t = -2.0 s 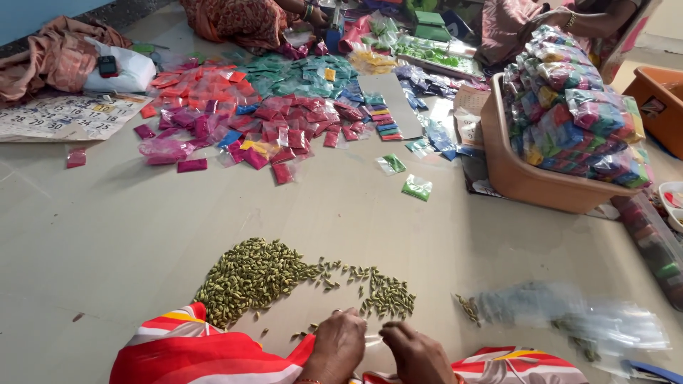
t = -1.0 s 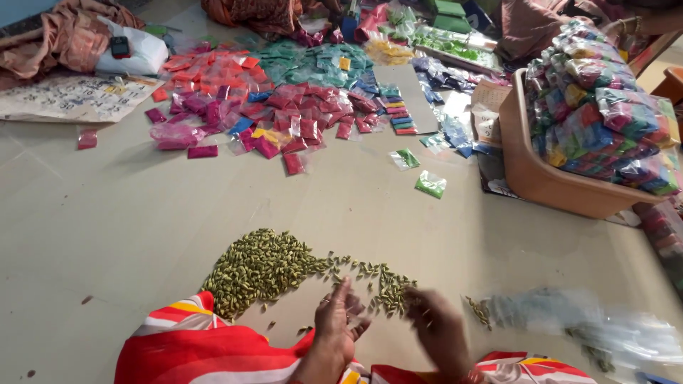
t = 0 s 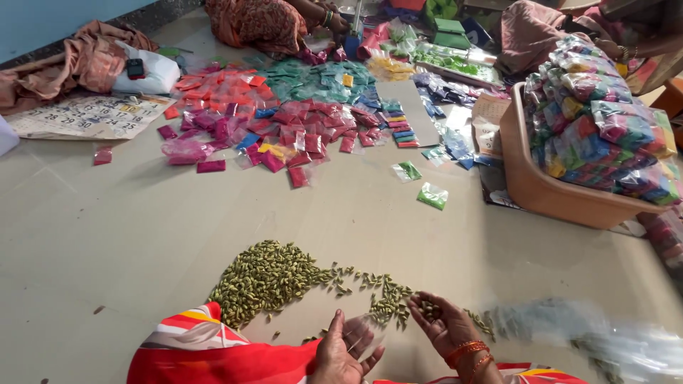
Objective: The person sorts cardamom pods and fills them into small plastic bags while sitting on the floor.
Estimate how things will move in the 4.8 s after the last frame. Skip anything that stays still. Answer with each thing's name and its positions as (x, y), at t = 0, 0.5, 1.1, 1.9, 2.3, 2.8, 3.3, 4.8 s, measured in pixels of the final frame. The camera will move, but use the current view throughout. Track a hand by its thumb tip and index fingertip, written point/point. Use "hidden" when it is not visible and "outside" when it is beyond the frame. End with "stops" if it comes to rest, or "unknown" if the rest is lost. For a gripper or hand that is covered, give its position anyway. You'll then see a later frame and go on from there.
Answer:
small clear plastic bag: (360, 334) (365, 331) (367, 331) (469, 317) (487, 325) hidden hidden hidden
bunch of cardamom-filled clear bags: (528, 320) (528, 320) (528, 320) (528, 320) (574, 322) (543, 322) (528, 316) (485, 299)
left hand: (340, 313)/(355, 325) (346, 308)/(361, 322) (348, 307)/(362, 322) (384, 316)/(392, 337) (470, 374)/(445, 313) (497, 370)/(464, 293) (509, 359)/(470, 291) (482, 346)/(459, 278)
right hand: (436, 297)/(427, 296) (450, 289)/(419, 293) (444, 290)/(426, 294) (472, 322)/(468, 299) (527, 307)/(527, 306) (563, 312)/(579, 334) (518, 298)/(536, 312) (526, 272)/(486, 278)

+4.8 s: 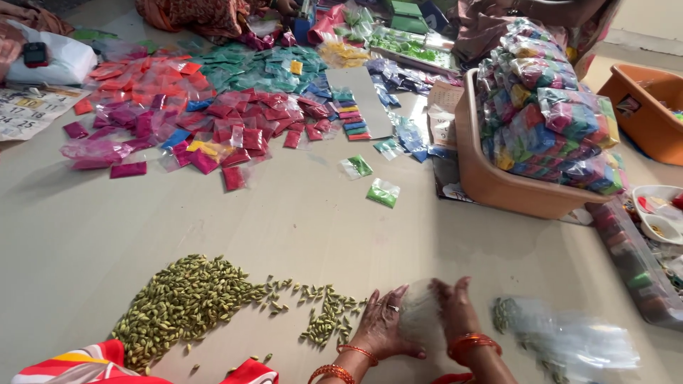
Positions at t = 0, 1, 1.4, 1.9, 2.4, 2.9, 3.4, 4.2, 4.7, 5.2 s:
bunch of cardamom-filled clear bags: (422, 315) (423, 279) (421, 248) (423, 236) stops
bunch of cardamom-filled clear bags: (534, 325) (534, 325) (534, 325) (534, 325) (535, 324) (513, 314) (402, 321) (396, 316) (396, 320) (385, 325)
left hand: (425, 359)/(404, 285) (375, 349)/(379, 325) (382, 344)/(379, 324) (379, 343)/(382, 322) (389, 368)/(379, 320) (387, 366)/(377, 319) (399, 367)/(363, 294) (399, 357)/(373, 296) (399, 357)/(379, 290) (395, 367)/(372, 297)
right hand: (469, 277)/(432, 282) (443, 270)/(437, 271) (436, 237)/(434, 233) (464, 230)/(463, 218) (575, 307)/(601, 345) (513, 313)/(538, 305) (417, 316)/(413, 311) (450, 269)/(418, 267) (449, 273)/(400, 282) (447, 289)/(396, 287)

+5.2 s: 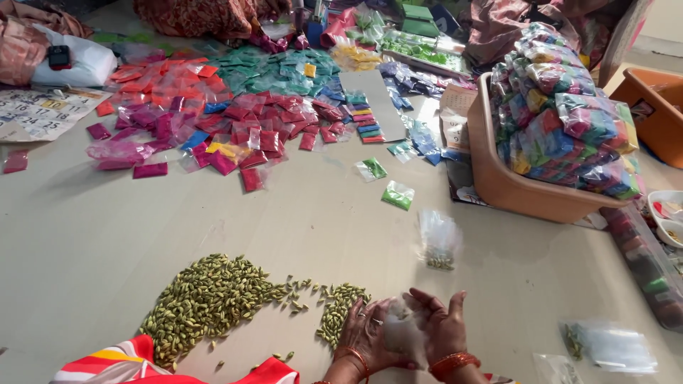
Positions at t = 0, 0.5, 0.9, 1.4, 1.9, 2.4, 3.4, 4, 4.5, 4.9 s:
bunch of cardamom-filled clear bags: (403, 329) (403, 327) (394, 337) (435, 325) (477, 253) (481, 245) stops
bunch of cardamom-filled clear bags: (611, 347) (611, 347) (611, 347) (611, 347) (611, 347) (611, 347) (612, 338) (597, 341) (569, 331) (432, 336)
left hand: (414, 371)/(389, 301) (411, 356)/(390, 299) (401, 351)/(385, 320) (386, 359)/(391, 315) (390, 334)/(395, 320) (389, 339)/(398, 318) (410, 381)/(394, 321) (403, 375)/(392, 319) (407, 381)/(394, 320) (417, 381)/(382, 296)
right hand: (466, 293)/(412, 291) (461, 299)/(408, 300) (421, 314)/(397, 317) (457, 323)/(454, 318) (489, 253)/(486, 242) (590, 290)/(593, 286) (564, 328)/(575, 325) (653, 329)/(661, 366) (575, 334)/(600, 329) (454, 326)/(448, 322)

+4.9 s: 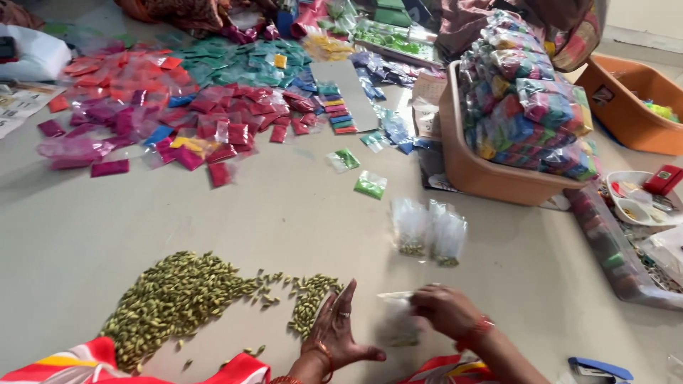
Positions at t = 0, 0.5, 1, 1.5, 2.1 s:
bunch of cardamom-filled clear bags: (398, 319) (375, 308) (361, 298) (361, 320) (379, 241)
left hand: (383, 362)/(350, 284) (383, 350)/(355, 281) (374, 336)/(355, 281) (373, 328)/(363, 304) (260, 320)/(244, 270)
right hand: (419, 309)/(414, 305) (432, 261)/(404, 264) (387, 289)/(374, 285) (377, 321)/(373, 310) (394, 236)/(392, 235)

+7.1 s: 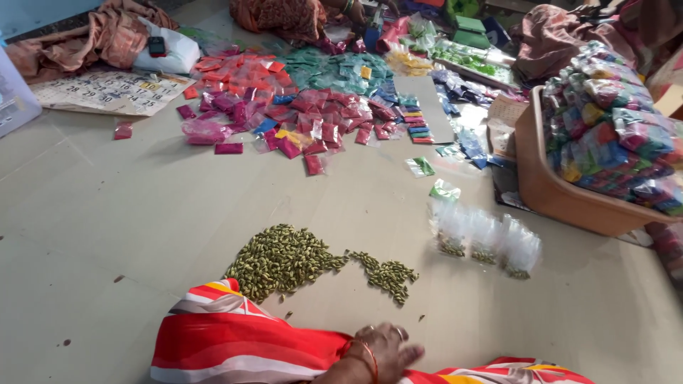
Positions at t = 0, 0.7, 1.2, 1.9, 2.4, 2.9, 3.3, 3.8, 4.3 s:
white stack of empty plastic bags: hidden (396, 302) (403, 304) (388, 305) (382, 325) (386, 347) (395, 346) stops
left hand: (415, 365)/(389, 363) (381, 303)/(381, 297) (380, 292)/(389, 295) (374, 290)/(373, 285) (375, 310)/(369, 296) (368, 320)/(370, 317) (398, 310)/(394, 309) (371, 313)/(376, 309) (381, 304)/(370, 303)
right hand: (569, 377)/(550, 353) (416, 300)/(407, 284) (438, 289)/(409, 284) (407, 326)/(395, 325) (392, 314)/(395, 308) (390, 324)/(389, 320) (396, 324)/(403, 324) (406, 325)/(401, 325) (403, 325)/(410, 325)

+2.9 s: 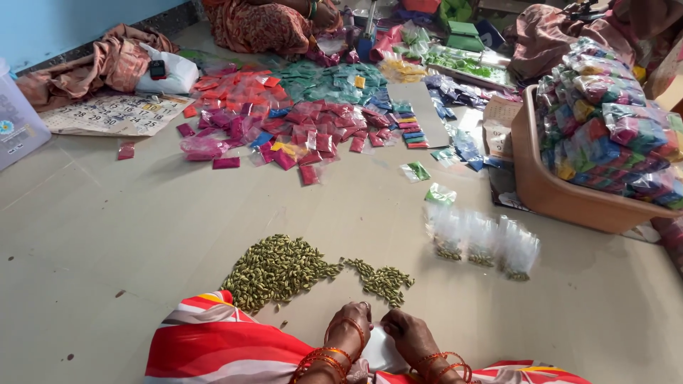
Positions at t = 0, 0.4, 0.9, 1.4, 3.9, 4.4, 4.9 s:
left hand: (363, 323)/(365, 319) (391, 311)/(387, 310) (366, 315)/(371, 311) (373, 305)/(363, 305) (360, 341)/(358, 337) (356, 339)/(356, 333) (387, 330)/(384, 327)
right hand: (386, 326)/(386, 321) (392, 326)/(399, 325) (403, 327)/(397, 326) (399, 326)/(407, 327) unknown

